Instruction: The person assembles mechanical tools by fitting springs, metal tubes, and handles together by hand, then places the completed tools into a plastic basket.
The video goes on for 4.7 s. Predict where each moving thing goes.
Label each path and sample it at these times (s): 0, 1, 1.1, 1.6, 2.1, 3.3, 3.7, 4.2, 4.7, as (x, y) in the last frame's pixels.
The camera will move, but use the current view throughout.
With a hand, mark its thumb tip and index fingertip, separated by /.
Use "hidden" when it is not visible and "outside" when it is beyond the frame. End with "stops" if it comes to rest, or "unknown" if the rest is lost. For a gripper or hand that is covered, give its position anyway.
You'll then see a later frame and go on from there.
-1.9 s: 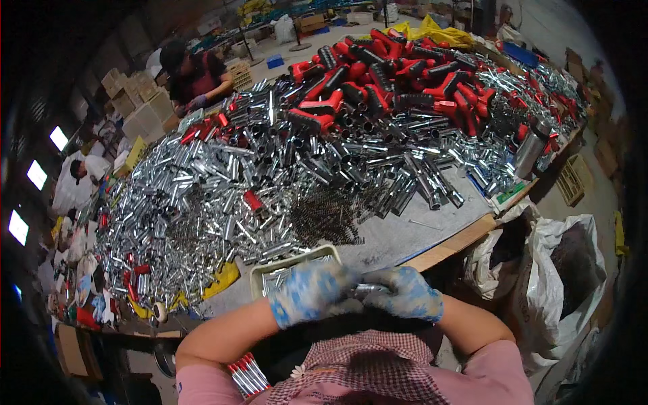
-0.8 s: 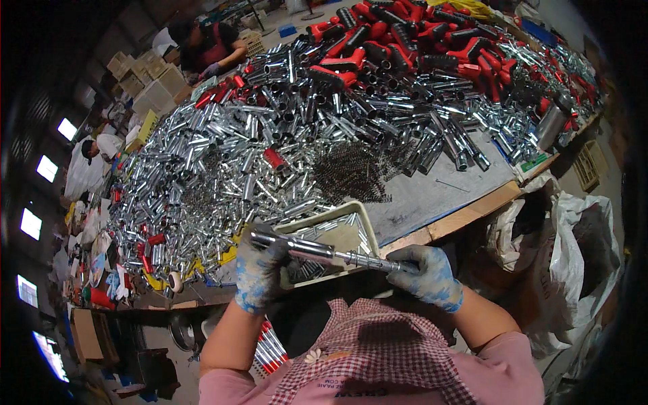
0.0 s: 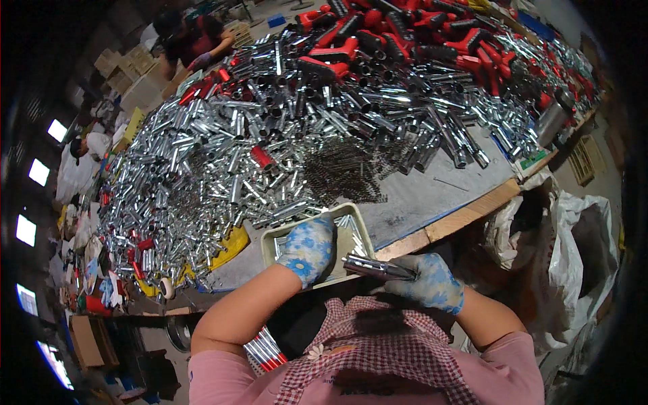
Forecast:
long chrome outer tube: (379, 268) (365, 304) (356, 305) (384, 237) (374, 237) (335, 292) hidden hidden hidden
red metal sleeve: (261, 156) (261, 156) (261, 156) (261, 156) (220, 125) (314, 245) (328, 268) (317, 262) (315, 267)
left hand: (331, 237)/(325, 226) (341, 317)/(337, 298) (341, 318)/(334, 294) (294, 196)/(269, 150) (245, 127)/(226, 120) (321, 262)/(333, 245) (340, 287)/(339, 276) (330, 279)/(316, 263) (328, 287)/(316, 267)
right hand: (387, 289)/(386, 275) (375, 316)/(374, 290) (372, 320)/(365, 283) (399, 270)/(390, 238) (390, 275)/(383, 250) (366, 290)/(353, 277) (393, 174)/(386, 161) (331, 262)/(300, 216) (380, 50)/(391, 35)

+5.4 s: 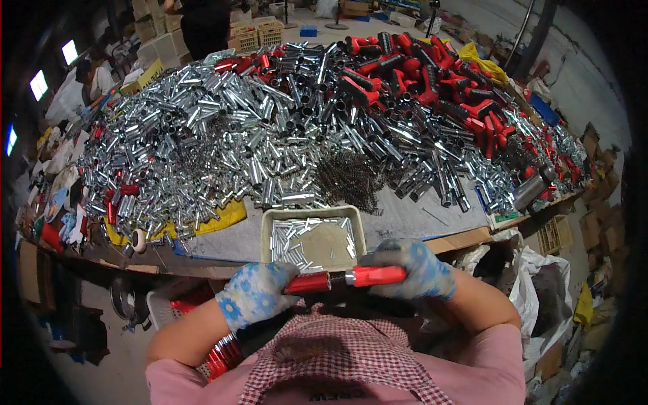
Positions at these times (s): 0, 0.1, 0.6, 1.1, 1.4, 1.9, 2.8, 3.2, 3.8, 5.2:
long chrome outer tube: (273, 288) (280, 313) (255, 266) (288, 306) (286, 315) (231, 271) (242, 301) (273, 285) (340, 288) (324, 317)
red metal sleeve: (309, 283) (317, 312) (320, 289) (325, 303) (322, 310) (285, 290) hidden hidden hidden hidden
red and black pistol-grip handle: (379, 275) (371, 303) (372, 315) (374, 292) (369, 286) (338, 315) (262, 322) (276, 329) hidden hidden
left hand: (298, 303)/(296, 280) (308, 327)/(305, 307) (288, 279)/(297, 255) (299, 314)/(299, 301) (304, 323)/(300, 313) (264, 284)/(262, 275) (234, 319)/(249, 314) (280, 290)/(288, 272) (348, 297)/(352, 286) (335, 332)/(335, 315)
right hand: (381, 294)/(366, 267) (378, 306)/(359, 291) (355, 309)/(345, 291) (365, 305)/(350, 288) (365, 307)/(345, 292) (324, 303)/(308, 296) (290, 160)/(302, 147) (292, 248)/(281, 241) (458, 194)/(465, 183) (357, 323)/(342, 268)

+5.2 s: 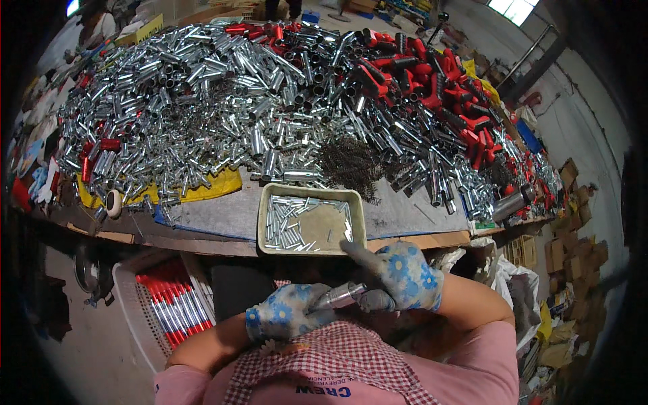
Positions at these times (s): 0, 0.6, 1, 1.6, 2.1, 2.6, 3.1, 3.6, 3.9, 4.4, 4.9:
long chrome outer tube: (322, 302) (323, 304) (322, 304) (297, 303) (287, 307) (294, 320) (286, 321) (291, 324) (290, 323) (289, 331) (117, 289)
red metal sleeve: hidden hidden hidden (242, 311) (233, 312) (234, 325) (236, 338) (236, 344) (235, 347) (233, 352) (195, 310)
red and black pistol-grip handle: hidden hidden hidden (209, 301) (206, 306) (217, 356) (215, 356) (215, 363) (217, 363) (210, 373) (240, 306)
chrome nozzle tip: (356, 291) (351, 297) (354, 294) (347, 296) (340, 300) (331, 313) (325, 314) (319, 315) (314, 317) (319, 320) hidden
left hand: (334, 318)/(332, 301) (340, 319)/(339, 297) (334, 318)/(340, 299) (327, 306)/(318, 292) (319, 320)/(310, 303) (319, 328)/(312, 317) (308, 323)/(300, 314) (313, 329)/(306, 330) (302, 332)/(290, 321) (313, 339)/(302, 333) (102, 283)/(99, 220)
right hand: (363, 309)/(351, 252) (361, 313)/(342, 264) (357, 315)/(352, 286) (340, 295)/(356, 301) (343, 309)/(346, 303) (337, 316)/(334, 289) (334, 322)/(321, 291) (334, 319)/(332, 301) (320, 320)/(324, 309) (326, 330)/(321, 305) (305, 317)/(280, 313)

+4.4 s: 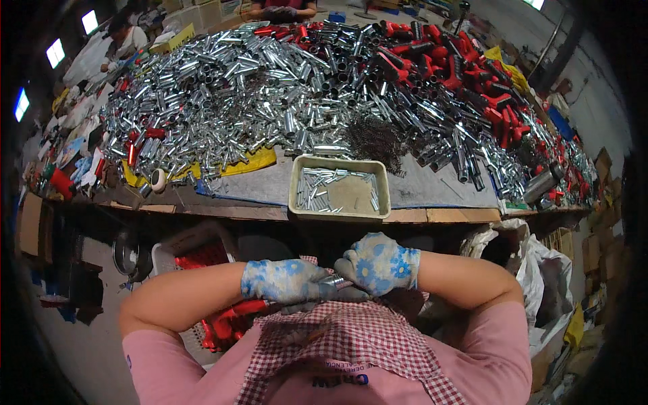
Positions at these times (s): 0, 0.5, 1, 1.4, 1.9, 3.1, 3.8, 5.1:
long chrome outer tube: (310, 289) (157, 175) (172, 275) (212, 271) hidden hidden (314, 249) (198, 280)
red metal sleeve: (253, 306) (213, 201) hidden hidden hidden hidden (341, 259) (222, 273)
red and black pistol-grip handle: (227, 325) (250, 202) (269, 208) (293, 220) (375, 272) hidden (375, 271) (256, 270)
chrome nozzle tip: (341, 281) (90, 132) (136, 234) (174, 283) hidden hidden (291, 238) hidden
left hand: (332, 296)/(323, 294) (149, 162)/(157, 130) (216, 309)/(219, 248) (231, 276)/(241, 256) (350, 275)/(347, 273) (366, 264)/(368, 262) (284, 228)/(290, 227) (213, 292)/(198, 277)
right hand: (347, 291)/(344, 267) (323, 265)/(303, 269) (279, 257)/(247, 282) (349, 292)/(351, 257) (365, 267)/(362, 263) (331, 232)/(327, 233) (367, 277)/(354, 252) (237, 251)/(235, 268)

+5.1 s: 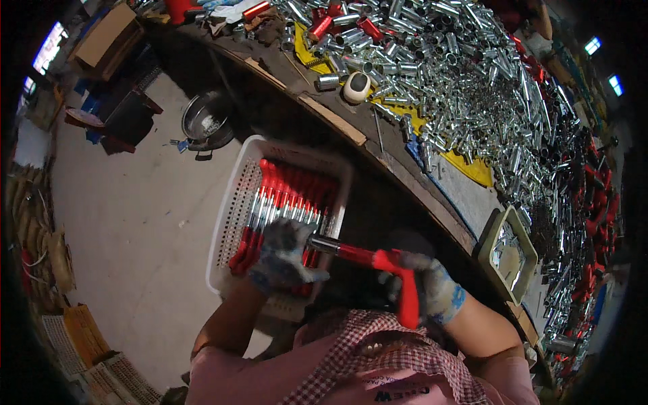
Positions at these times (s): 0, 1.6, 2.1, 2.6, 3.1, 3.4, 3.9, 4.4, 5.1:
short chrome tube: hidden hidden (502, 171) (521, 224) (530, 256) (521, 264) (509, 274) (483, 315) (565, 300)
steel plunger rod: hidden hidden (546, 156) (565, 256) (542, 301) (518, 300) (503, 305) (544, 297) (580, 285)
left hand: (318, 258)/(311, 231) (463, 234)/(463, 206) (505, 196)/(500, 170) (528, 222)/(512, 206) (546, 253)/(520, 231) (529, 258)/(518, 241) (511, 270)/(510, 251) (476, 332)/(475, 305) (423, 45)/(395, 30)
right hand: (405, 254)/(380, 263) (529, 190)/(529, 184) (536, 157)/(537, 157) (566, 269)/(559, 247) (537, 305)/(539, 286) (520, 308)/(506, 303) (505, 311)/(496, 307) (483, 340)/(508, 294) (576, 295)/(569, 289)

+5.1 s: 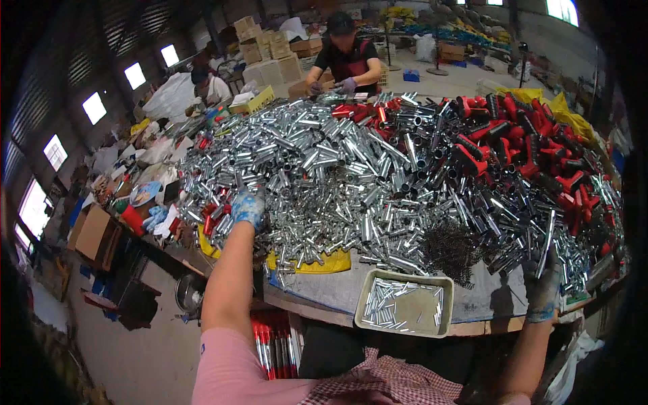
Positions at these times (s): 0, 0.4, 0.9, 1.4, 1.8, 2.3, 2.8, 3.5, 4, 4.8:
short chrome tube: (542, 265) (465, 308) (432, 343) (485, 328) (491, 332) (468, 339) hidden hidden hidden hidden
steel plunger rod: (549, 235) (441, 292) (410, 336) (474, 312) (481, 316) (452, 320) hidden hidden hidden hidden
long chrome outer tube: hidden hidden hidden hidden hidden (430, 257) (392, 363) (440, 345) (428, 360) (418, 349)
left hand: (268, 192)/(250, 192) (269, 193)/(258, 185) (389, 346)/(396, 328) (485, 268)/(484, 232) (471, 190)/(463, 187) (439, 242)/(425, 218) (382, 351)/(385, 350) (426, 308)/(430, 299) (416, 365)/(419, 351) (400, 357)/(416, 340)
right hand: (551, 248)/(539, 251) (460, 317)/(462, 298) (425, 351)/(428, 329) (472, 336)/(474, 323) (484, 335)/(489, 324) (457, 345)/(462, 329) (402, 377)/(415, 342) (440, 360)/(452, 344) (422, 369)/(434, 349) (416, 365)/(423, 332)

